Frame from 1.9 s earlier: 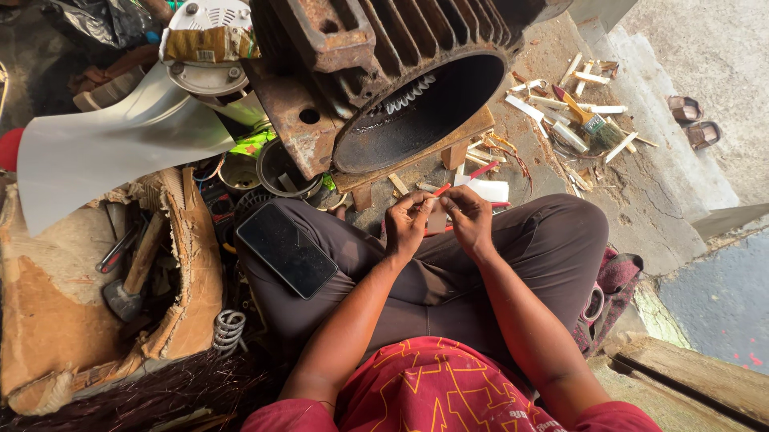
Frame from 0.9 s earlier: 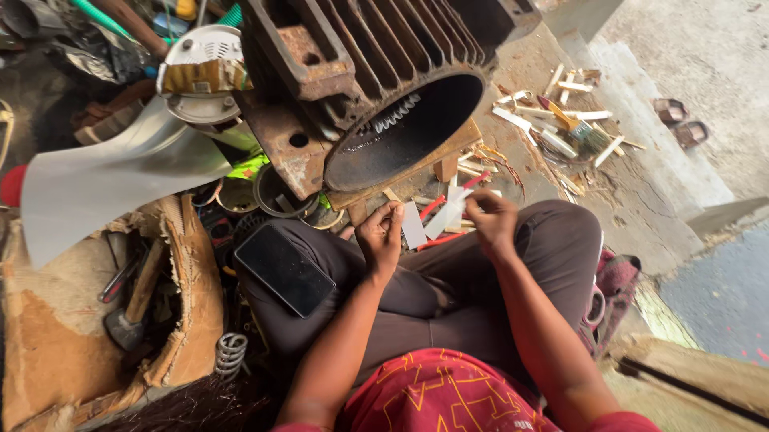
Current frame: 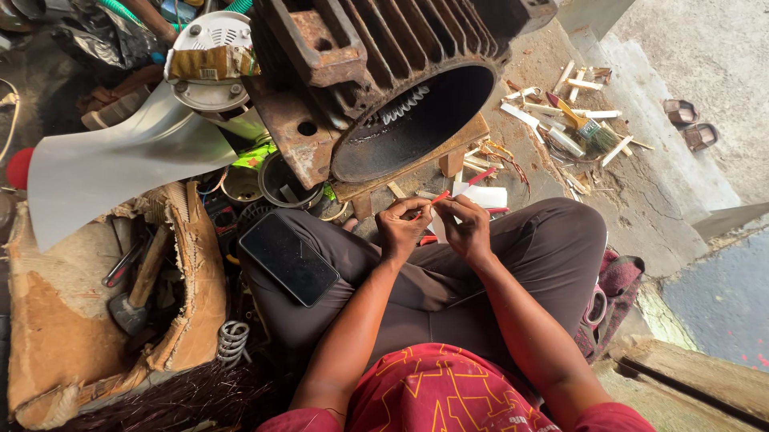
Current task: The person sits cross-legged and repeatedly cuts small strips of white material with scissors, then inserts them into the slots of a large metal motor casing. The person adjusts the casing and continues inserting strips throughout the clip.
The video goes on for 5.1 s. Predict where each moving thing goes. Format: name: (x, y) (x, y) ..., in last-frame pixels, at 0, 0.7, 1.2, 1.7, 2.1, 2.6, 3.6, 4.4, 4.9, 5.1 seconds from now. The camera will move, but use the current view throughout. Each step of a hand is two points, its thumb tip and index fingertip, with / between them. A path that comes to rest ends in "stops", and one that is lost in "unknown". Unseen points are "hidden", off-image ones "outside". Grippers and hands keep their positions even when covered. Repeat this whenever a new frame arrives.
translucent white insulation strip: (437, 221) (435, 216) (434, 221) (438, 217) (435, 218) (437, 216) (449, 211) (462, 192) (449, 204) (456, 192)
left hand: (429, 208)/(429, 203) (430, 205)/(433, 199) (434, 207)/(433, 203) (433, 206)/(432, 202) (434, 208)/(431, 204) (427, 206)/(428, 202) (427, 199)/(427, 193) (439, 193)/(436, 188) (436, 201)/(445, 205) (436, 202)/(444, 203)
right hand: (440, 210)/(436, 202) (442, 206)/(442, 199) (439, 209)/(443, 207) (444, 208)/(443, 203) (438, 209)/(440, 205) (441, 210)/(443, 204) (457, 205)/(456, 197) (470, 205)/(469, 200) (438, 216)/(439, 213) (437, 220)/(435, 210)

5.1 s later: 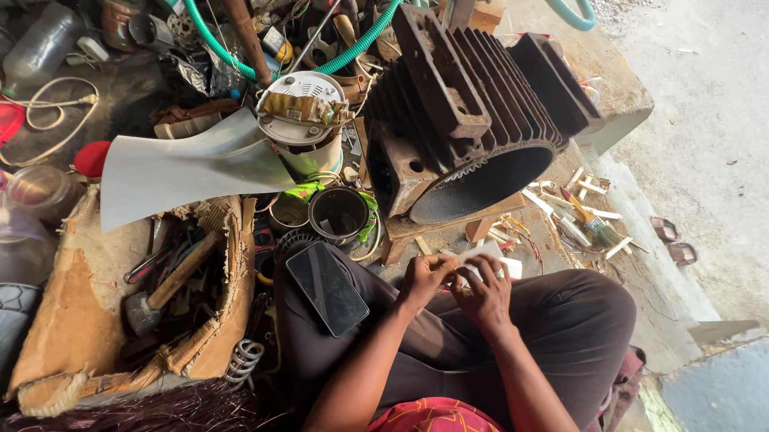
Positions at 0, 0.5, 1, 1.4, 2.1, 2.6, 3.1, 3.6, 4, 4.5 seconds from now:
translucent white insulation strip: (477, 254) (457, 263) (459, 230) (443, 250) (428, 246) (436, 187) (436, 179) (433, 181) (431, 182) hidden
left hand: (455, 261)/(461, 264) (450, 263)/(448, 257) (451, 242)/(449, 235) (440, 246)/(435, 245) (426, 235)/(422, 233) (389, 178)/(380, 166) (426, 143)/(418, 145) stops
right hand: (457, 277)/(458, 266) (458, 278)/(459, 256) (461, 248)/(467, 224) (446, 267)/(446, 236) (432, 254)/(437, 231) (436, 184)/(440, 178) (434, 181)/(434, 176) (425, 193)/(441, 175) (431, 184)/(437, 180) (436, 180)/(438, 180)

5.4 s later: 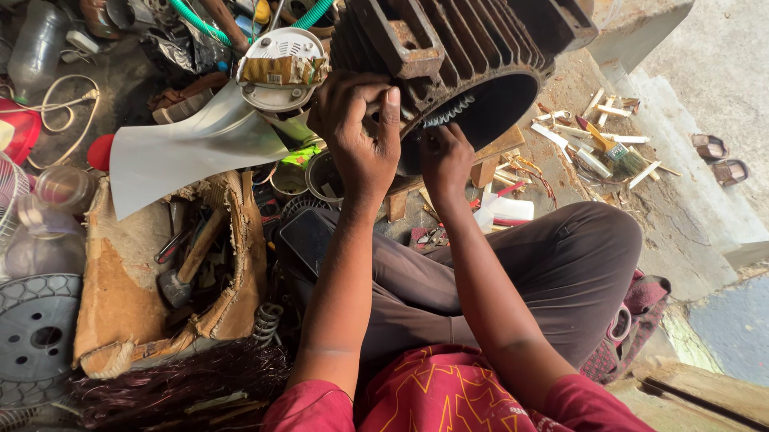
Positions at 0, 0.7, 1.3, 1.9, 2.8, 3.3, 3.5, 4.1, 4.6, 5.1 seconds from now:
left hand: (397, 93)/(389, 97) (406, 115)/(399, 112) (317, 31)/(331, 56) (314, 32)/(328, 54) (320, 41)/(330, 57) (323, 40)/(334, 55) (327, 38)/(337, 52) (333, 42)/(341, 53) (296, 42)/(304, 48) (404, 218)/(402, 214)
right hand: (424, 132)/(428, 133) (429, 141)/(434, 133) (415, 140)/(421, 137) (412, 141)/(421, 132) (414, 139)/(418, 135) (413, 141)/(423, 132) (415, 141)/(427, 131) (415, 138)/(421, 128) (426, 153)/(431, 138) (488, 187)/(492, 189)

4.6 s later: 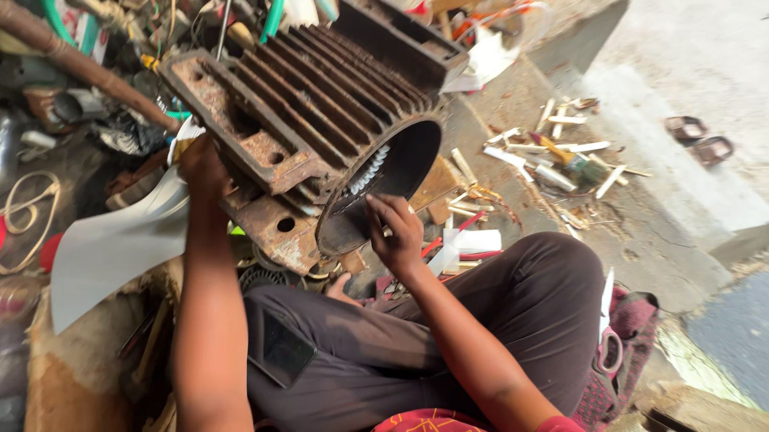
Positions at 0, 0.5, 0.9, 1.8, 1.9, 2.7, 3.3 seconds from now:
translucent white insulation strip: (446, 256) (446, 256) (426, 260) (415, 284) (413, 284) (404, 284) (394, 284)
left hand: (217, 120)/(230, 122) (353, 284)/(350, 280) (418, 265)/(418, 258) (416, 254)/(419, 245) (414, 249)/(418, 245) (410, 247)/(411, 245) (405, 247)/(405, 245)
right hand: (369, 208)/(369, 195) (461, 214)/(465, 216) (437, 228)/(441, 229) (427, 249)/(426, 246) (425, 250)/(426, 247) (420, 248)/(415, 242) (416, 250)/(414, 244)

